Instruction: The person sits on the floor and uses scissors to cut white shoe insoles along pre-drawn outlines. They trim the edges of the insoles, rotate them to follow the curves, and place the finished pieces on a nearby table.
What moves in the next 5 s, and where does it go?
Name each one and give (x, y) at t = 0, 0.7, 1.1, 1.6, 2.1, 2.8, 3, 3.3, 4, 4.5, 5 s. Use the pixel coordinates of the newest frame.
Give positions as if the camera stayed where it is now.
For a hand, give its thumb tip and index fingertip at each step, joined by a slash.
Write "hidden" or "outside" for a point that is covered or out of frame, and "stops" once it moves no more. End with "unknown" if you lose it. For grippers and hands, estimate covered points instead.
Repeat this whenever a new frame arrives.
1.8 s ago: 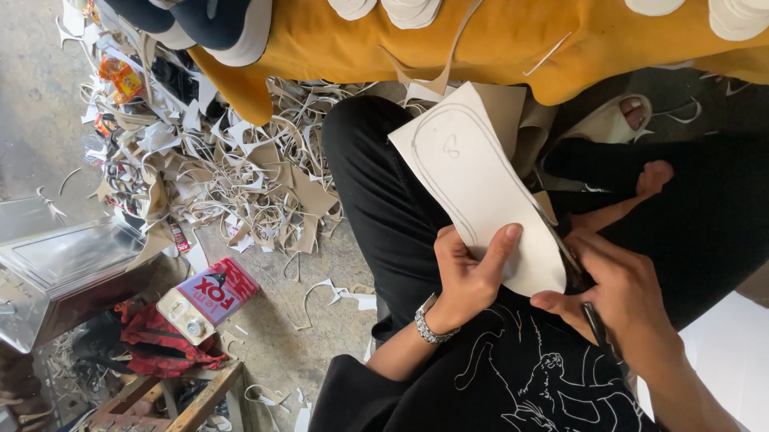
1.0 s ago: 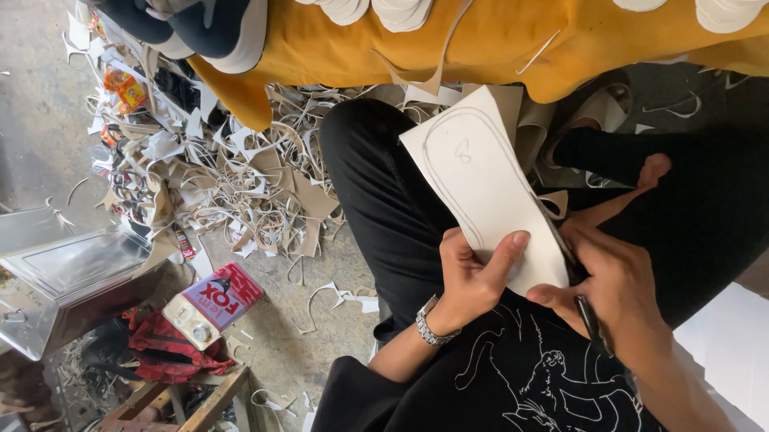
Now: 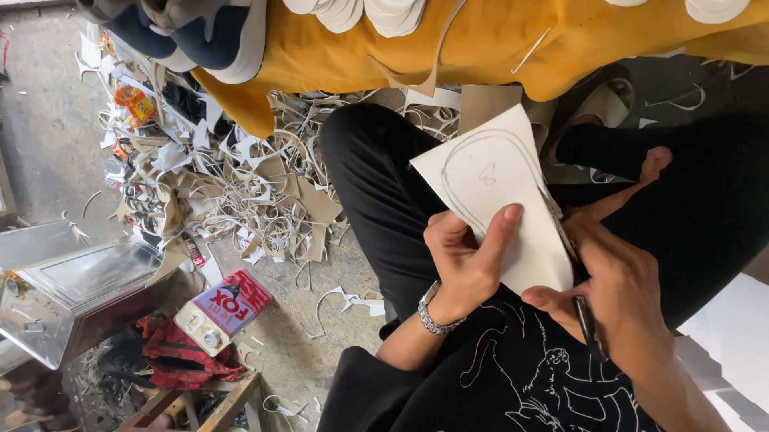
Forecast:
white shoe insole: (499, 204) (506, 205) (511, 207) (512, 206) (536, 225) (536, 238) (535, 244) (537, 250) (526, 275) (517, 289) (509, 244)
black-handled metal scissors: (574, 269) (576, 266) (580, 266) (586, 261) (594, 269) (601, 274) (607, 278) (613, 283) (627, 288) (628, 283) (644, 263)
left hand: (513, 206)/(474, 252) (521, 210)/(481, 254) (527, 217)/(489, 258) (528, 224)/(492, 263) (543, 208)/(530, 236) (549, 234)/(546, 234) (550, 244)/(550, 237) (552, 242)/(551, 244) (550, 268)/(547, 263) (551, 278)/(513, 282) (471, 253)/(490, 248)
right hand: (523, 296)/(556, 245) (528, 292)/(553, 241) (529, 298)/(558, 244) (527, 287)/(563, 248) (538, 299)/(571, 235) (548, 307)/(575, 241) (551, 306)/(597, 274) (560, 330)/(597, 276) (564, 328)/(622, 287) (565, 320)/(632, 276) (588, 292)/(628, 264)

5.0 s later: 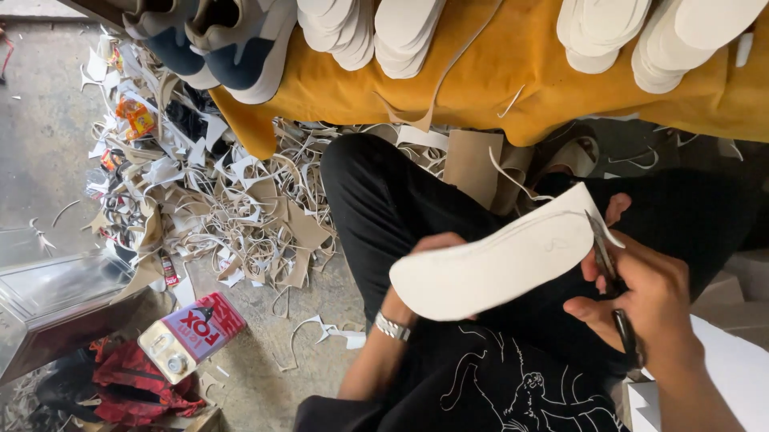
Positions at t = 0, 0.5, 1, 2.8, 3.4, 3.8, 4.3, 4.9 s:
white shoe insole: (493, 264) (475, 268) (472, 273) (457, 238) (450, 214) (453, 210) (450, 194) (454, 207)
black-handled metal scissors: (610, 281) (589, 297) (587, 300) (598, 306) (595, 309) (590, 308) (585, 303) (569, 300)
left hand: (459, 270)/(475, 268) (562, 251)/(571, 292) (562, 270)/(564, 295) (508, 268)/(538, 265) (535, 285)/(489, 294) (527, 290)/(501, 299) (517, 255)/(517, 231) (518, 263)/(516, 245)
right hand: (563, 304)/(597, 284) (546, 322)/(571, 288) (543, 318)/(566, 287) (556, 341)/(584, 301) (548, 343)/(583, 304) (543, 339)/(576, 302) (539, 339)/(571, 299) (525, 327)/(559, 299)

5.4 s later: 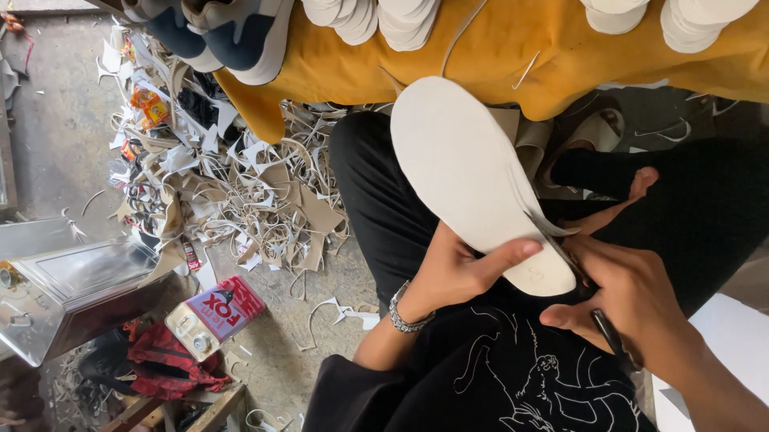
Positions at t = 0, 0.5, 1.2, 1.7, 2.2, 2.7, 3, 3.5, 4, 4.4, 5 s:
white shoe insole: (476, 186) (468, 190) (477, 191) (486, 194) (513, 182) (521, 192) (517, 195) (531, 198) (543, 200) (544, 200) (551, 181)
black-handled metal scissors: (583, 283) (575, 285) (569, 289) (572, 289) (582, 285) (599, 280) (599, 276) (610, 268) (614, 270) (612, 268) (635, 231)
left hand: (529, 242)/(517, 236) (508, 212)/(471, 263) (527, 227)/(486, 272) (540, 237)/(519, 256) (547, 247)/(538, 245) (557, 207)/(534, 232) (554, 206)/(532, 235) (563, 217)/(539, 242) (561, 220)/(536, 242) (551, 219)/(527, 239) (552, 197)/(523, 219)
right hand: (540, 317)/(557, 258) (528, 311)/(557, 272) (525, 317)/(548, 276) (524, 325)/(546, 255) (534, 331)/(559, 257) (549, 317)/(592, 261) (542, 311)/(586, 258) (557, 318)/(590, 236) (562, 321)/(593, 233) (556, 301)/(592, 240) (598, 275)/(605, 237)

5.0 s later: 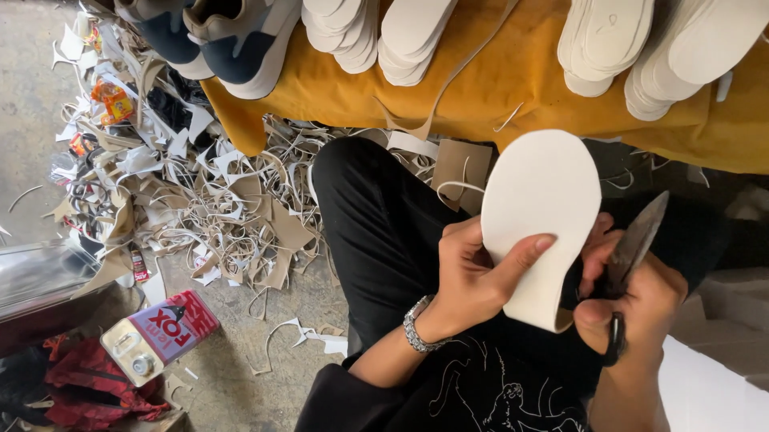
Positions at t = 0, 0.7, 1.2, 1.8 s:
white shoe insole: (541, 223) (601, 51) outside (638, 19)
black-handled metal scissors: (618, 276) (610, 207) (613, 214) (762, 229)
left hand: (549, 241)/(518, 258) outside/(623, 38) outside (512, 204)/(511, 192)
right hand: (589, 317)/(586, 278) (587, 189)/(576, 210) (592, 202)/(582, 213) outside

